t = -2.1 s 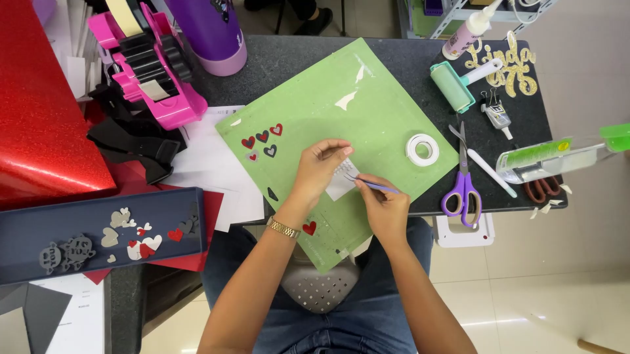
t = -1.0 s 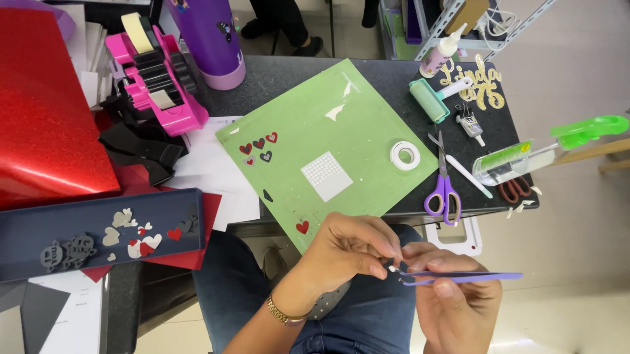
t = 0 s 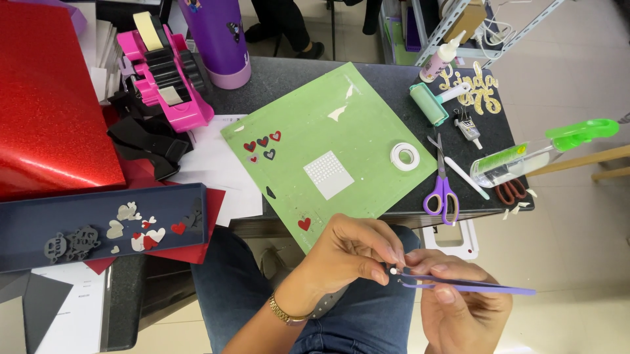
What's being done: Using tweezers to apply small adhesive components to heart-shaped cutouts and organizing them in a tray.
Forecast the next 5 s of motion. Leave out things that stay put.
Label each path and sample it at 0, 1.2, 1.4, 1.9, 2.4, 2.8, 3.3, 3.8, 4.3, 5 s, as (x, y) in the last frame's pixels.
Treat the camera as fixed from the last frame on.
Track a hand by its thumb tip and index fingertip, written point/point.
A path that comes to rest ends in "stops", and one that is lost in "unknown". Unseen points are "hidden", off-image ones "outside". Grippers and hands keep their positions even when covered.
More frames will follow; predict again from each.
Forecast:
purple tweezers: (469, 285) (446, 307) (434, 304) (450, 303) (432, 329) (441, 335) (446, 346) (469, 335) (449, 351) (457, 353)
small black heart cutout: (391, 266) (393, 256) (393, 249) (384, 241) (401, 265) (406, 271) (411, 277) (417, 285) hidden hidden
tiny white adhesive foam square: (393, 270) (395, 256) (395, 250) (386, 242) hidden hidden hidden (419, 284) hidden hidden
left hand: (386, 282)/(391, 260) (391, 267)/(391, 247) (389, 259)/(390, 241) (380, 249)/(383, 235) (396, 277)/(395, 261) (393, 289)/(393, 268) (409, 287)/(409, 273) (415, 290)/(419, 277) (422, 291)/(432, 285) (422, 290)/(434, 286)
right hand: (441, 290)/(436, 270) (419, 288)/(421, 277) (411, 283)/(419, 275) (429, 293)/(438, 278) (409, 274)/(414, 268) (427, 284)/(421, 275) (431, 288)/(427, 280) (421, 289)/(422, 280) (425, 290)/(428, 283) (433, 293)/(428, 284)

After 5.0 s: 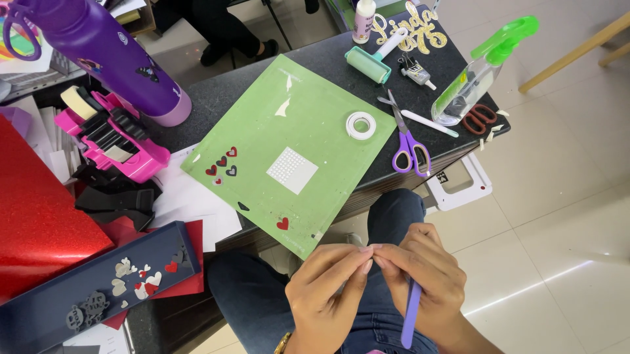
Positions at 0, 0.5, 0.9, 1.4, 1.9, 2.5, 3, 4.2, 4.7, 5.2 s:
purple tweezers: (412, 307) (415, 308) (421, 307) (428, 300) (434, 297) (434, 297) (429, 286) (419, 284) (411, 295) (410, 302)
left hand: (364, 258)/(370, 251) (364, 259)/(372, 252) (365, 260)/(374, 255) (366, 261)/(374, 256) (368, 259)/(374, 255) (368, 259)/(374, 255) (368, 260)/(374, 256) (375, 243)/(380, 237) (368, 251)/(371, 249) (370, 254)/(373, 249)
right hand: (379, 256)/(374, 249) (377, 259)/(374, 250) (376, 259)/(375, 252) (378, 261)/(374, 251) (379, 259)/(376, 250) (379, 258)/(374, 251) (376, 260)/(376, 242) (388, 241)/(383, 236) (380, 250)/(381, 243) (382, 251)/(379, 243)

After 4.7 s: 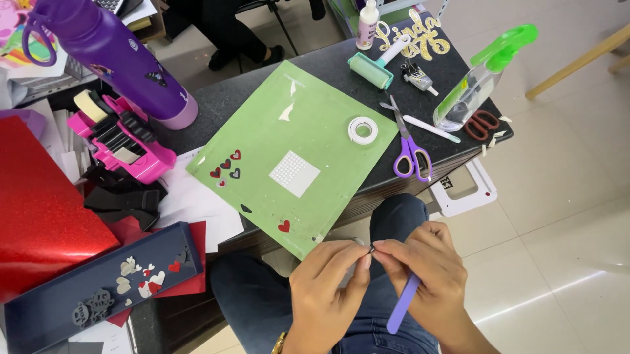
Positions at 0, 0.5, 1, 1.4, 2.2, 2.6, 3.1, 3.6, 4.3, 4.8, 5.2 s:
purple tweezers: (406, 298) (404, 304) (417, 302) (418, 299) (420, 295) (417, 292) (413, 322) (397, 316) (440, 313) (468, 260) (433, 263)
small black heart cutout: (372, 250) (373, 249) (375, 251) (373, 250) (376, 248) (377, 250) (367, 254) (367, 254) (366, 258) (365, 261) (362, 262)
left hand: (364, 253)/(366, 251) (365, 255)/(369, 251) (364, 253)/(370, 251) (363, 253)/(368, 250) (370, 254)/(370, 247) (368, 252)/(374, 250) (361, 256)/(368, 252) (354, 257)/(368, 266) (366, 269)/(374, 268) (365, 264)/(364, 262) (358, 264)/(359, 263)
right hand: (376, 252)/(377, 246) (378, 254)/(375, 246) (381, 256)/(375, 248) (379, 258)/(376, 246) (380, 251)/(376, 243) (383, 251)/(379, 247) (387, 267)/(374, 263) (378, 265)/(366, 257) (385, 284)/(380, 276) (471, 256)/(425, 254) (417, 269)/(413, 259)

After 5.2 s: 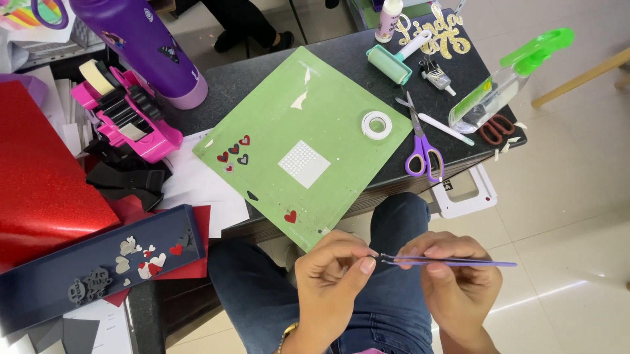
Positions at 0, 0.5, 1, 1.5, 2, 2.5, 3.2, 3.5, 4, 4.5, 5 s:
purple tweezers: (451, 262) (450, 261) (448, 256) (467, 229) (451, 213) (447, 213) (440, 221) (427, 230) (455, 237) (447, 248) (455, 269)
small black heart cutout: (377, 256) (374, 253) (376, 244) (409, 222) (407, 213) (404, 214) (396, 224) (383, 234) (404, 232) (394, 246) (399, 282)
red glitter heart cutout: (290, 216) (290, 216) (290, 216) (289, 213) (287, 210) (283, 209) (343, 243) (385, 268) (375, 276) (364, 285) (352, 296)
left hand: (373, 257)/(374, 256) (374, 255)/(373, 253) (375, 254)/(378, 245) (296, 196)/(301, 194) (293, 217)/(283, 209) (289, 214)/(279, 211) (301, 227)/(299, 222) (395, 272)/(392, 266) (405, 335)/(423, 284) (414, 312)/(414, 297) (356, 308)/(360, 280)
right hand: (433, 266)/(430, 256) (432, 262)/(432, 255) (428, 252)/(428, 249) (452, 223)/(450, 224) (441, 210)/(440, 213) (437, 209)/(436, 212) (429, 218)/(429, 222) (419, 228)/(417, 232) (447, 232)/(443, 234) (436, 244)/(432, 248) (445, 268)/(441, 280)

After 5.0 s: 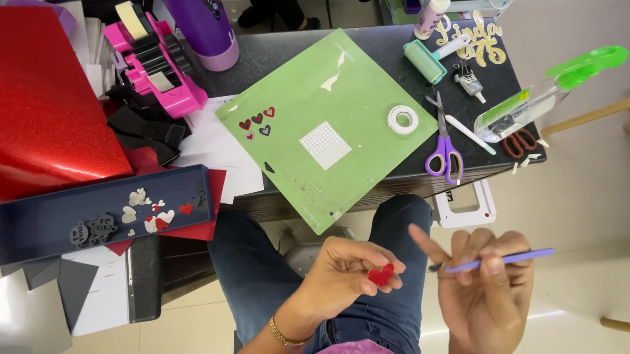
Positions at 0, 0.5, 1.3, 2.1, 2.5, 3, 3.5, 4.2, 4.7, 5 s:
purple tweezers: (498, 261) (462, 283) (463, 283) (463, 283) (465, 283) (469, 288) (450, 313) (428, 320) (396, 287) (372, 217)
small black heart cutout: (435, 267) (415, 275) (388, 285) (386, 284) (388, 283) (388, 281) (388, 274) (392, 267) (361, 239) (327, 230)
red glitter heart cutout: (380, 275) (382, 281) (384, 280) (383, 280) (386, 280) (386, 278) (386, 272) (389, 264) (358, 237) (324, 228)
left hand: (378, 290)/(385, 263) (380, 298)/(381, 274) (380, 298)/(384, 275) (379, 300)/(385, 275) (384, 298)/(386, 274) (384, 295)/(387, 271) (381, 291)/(383, 265) (393, 284)/(386, 261) (363, 254)/(354, 235) (318, 234)/(316, 222)
right hand: (488, 258)/(481, 270) (449, 284)/(461, 284) (448, 280)/(459, 281) (447, 282)/(460, 281) (448, 280)/(461, 281) (446, 285)/(465, 287) (452, 323)/(469, 317) (391, 270)/(396, 266) (363, 243)/(373, 236) (337, 224)/(333, 226)

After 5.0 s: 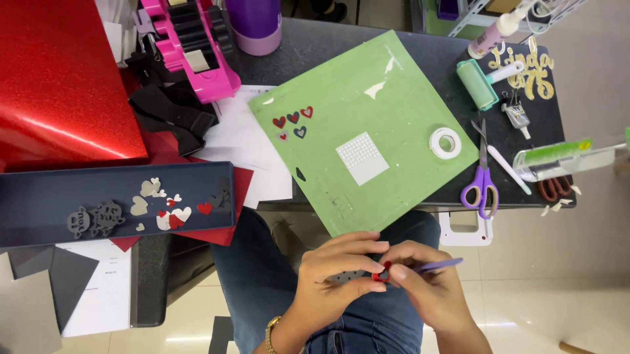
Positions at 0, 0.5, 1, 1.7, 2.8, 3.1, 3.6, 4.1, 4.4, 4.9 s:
purple tweezers: (433, 265) (362, 151) (329, 102) (344, 107) (468, 324) (503, 309) (496, 288) (474, 272) (468, 268) (467, 273)
small black heart cutout: (384, 274) (330, 168) (315, 124) (308, 124) stops
red glitter heart cutout: (382, 272) (329, 168) (315, 124) (308, 124) stops
left hand: (385, 285)/(381, 270) (295, 245)/(303, 227) (226, 277)/(242, 271) (279, 294)/(290, 289) outside outside/(376, 350) outside (136, 195)/(124, 189) (145, 191)/(138, 188) (146, 191)/(143, 196)
right hand: (392, 267)/(383, 265) (337, 166)/(335, 169) (314, 118)/(316, 122) (331, 118)/(337, 127) (477, 308)/(450, 336) (517, 298)/(481, 318) (501, 275)/(480, 294) (469, 260)/(460, 274) (461, 257)/(451, 275) (458, 262)/(447, 280)

